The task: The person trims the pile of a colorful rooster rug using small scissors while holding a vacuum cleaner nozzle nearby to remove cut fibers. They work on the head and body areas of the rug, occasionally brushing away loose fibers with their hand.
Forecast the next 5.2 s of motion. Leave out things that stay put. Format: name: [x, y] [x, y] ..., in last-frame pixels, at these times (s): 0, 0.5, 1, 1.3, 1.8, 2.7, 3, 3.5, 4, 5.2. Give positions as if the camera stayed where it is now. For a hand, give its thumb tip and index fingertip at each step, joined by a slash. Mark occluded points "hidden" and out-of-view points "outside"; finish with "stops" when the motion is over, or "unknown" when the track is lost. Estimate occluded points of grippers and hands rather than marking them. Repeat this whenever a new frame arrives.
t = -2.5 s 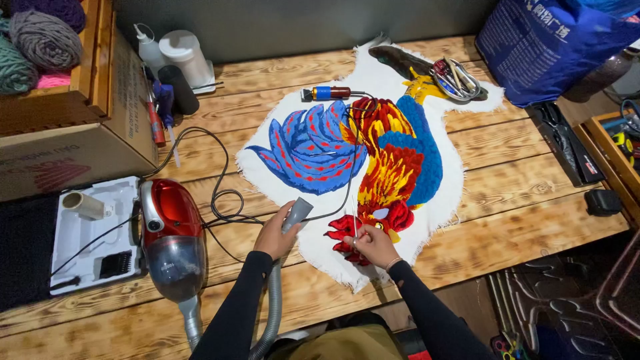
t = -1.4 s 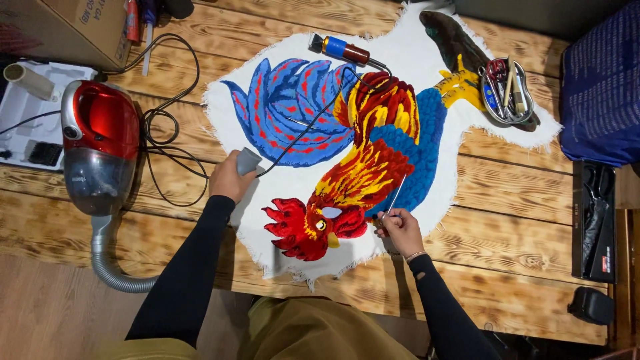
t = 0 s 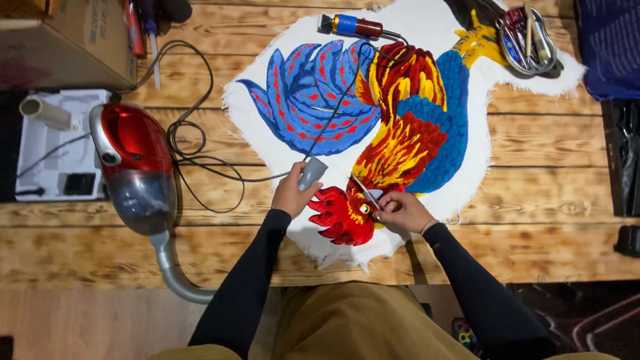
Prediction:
small metal scissors: [368, 195] [370, 203] [376, 198] [374, 198] [384, 194] [376, 192] [374, 191] stops
gray vacuum nozzle with hose: [312, 172] [321, 187] [318, 186] [315, 185] [314, 177] [310, 169] stops
left hand: [321, 184]/[307, 165] [326, 195]/[315, 178] [323, 195]/[309, 182] [321, 193]/[308, 178] [317, 186]/[305, 170] [349, 204]/[342, 185] stops
right hand: [378, 214]/[383, 208] [377, 214]/[390, 211] [383, 204]/[395, 207] [386, 203]/[395, 207] [392, 203]/[394, 202] [387, 202]/[395, 200] [385, 200]/[395, 196] [383, 204]/[393, 198] stops

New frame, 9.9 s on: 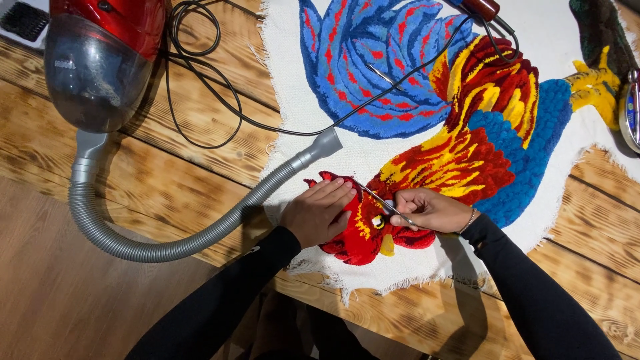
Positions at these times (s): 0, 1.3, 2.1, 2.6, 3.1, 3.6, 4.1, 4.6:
small metal scissors: [386, 205] [388, 202] [390, 192] [430, 156] [428, 156] [424, 154] [424, 153] [420, 150]
gray vacuum nozzle with hose: [325, 145] [325, 145] [325, 145] [318, 143] [324, 166] [316, 155] [298, 139] [288, 157]
left hand: [347, 212]/[352, 190] [349, 212]/[353, 190] [346, 211]/[350, 190] [312, 157]/[311, 132] [317, 167]/[321, 152] [313, 162]/[319, 144] [294, 150]/[308, 132] [280, 165]/[290, 144]
right hand: [393, 221]/[406, 221] [396, 218]/[412, 210] [400, 211]/[411, 209] [428, 173]/[432, 173] [422, 171]/[429, 172] [419, 169]/[427, 172] [420, 167]/[426, 168] [420, 164]/[423, 165]

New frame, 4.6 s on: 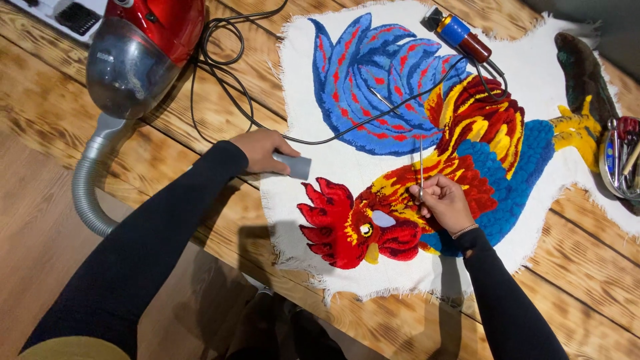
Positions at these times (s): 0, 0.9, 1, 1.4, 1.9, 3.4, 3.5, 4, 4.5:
small metal scissors: [421, 176] [422, 172] [424, 179] [425, 228] [425, 268] [314, 220] [315, 220] [318, 223] [321, 223]
gray vacuum nozzle with hose: [296, 167] [305, 195] [285, 180] [279, 177] [267, 170] [317, 175] stops
left hand: [288, 174]/[300, 156] [291, 204]/[305, 183] [277, 196]/[288, 175] [266, 195]/[275, 165] [255, 189]/[262, 158] [306, 174]/[326, 165] stops
right hand: [419, 189]/[422, 190] [417, 186]/[422, 189] [418, 192]/[424, 196] [418, 244]/[424, 248] [409, 283]/[415, 288] [296, 236]/[313, 258] [299, 236]/[316, 256] [303, 236]/[320, 253] [313, 245]/[323, 255]

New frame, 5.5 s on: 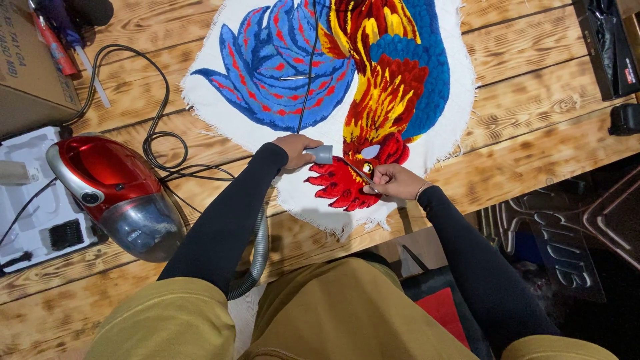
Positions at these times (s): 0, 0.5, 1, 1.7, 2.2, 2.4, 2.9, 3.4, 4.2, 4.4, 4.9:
small metal scissors: [360, 174] [361, 174] [360, 172] [359, 171] [360, 170] [359, 169] [359, 169] [359, 165] [358, 163] stops
right hand: [369, 189]/[382, 188] [369, 191]/[383, 188] [368, 189]/[382, 185] [368, 188]/[384, 182] [370, 185]/[384, 180] [367, 187]/[385, 179] [368, 185]/[386, 175] [372, 177]/[383, 171] [374, 173]/[378, 168] [374, 173]/[378, 168] [377, 167]/[379, 166]

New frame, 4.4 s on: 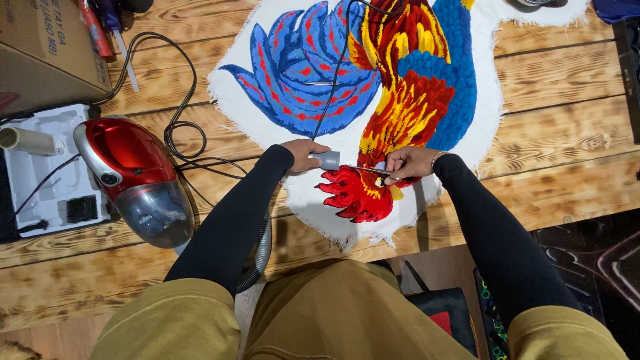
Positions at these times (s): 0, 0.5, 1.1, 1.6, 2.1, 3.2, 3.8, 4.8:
small metal scissors: [372, 171] [375, 167] [372, 170] [371, 171] [371, 170] [372, 164] [391, 158] [381, 179]
right hand: [387, 183]/[392, 179] [391, 177]/[393, 177] [389, 179]/[391, 177] [386, 181]/[390, 178] [386, 178]/[390, 177] [387, 174]/[395, 171] [400, 172]/[411, 171] [389, 196]/[405, 193]

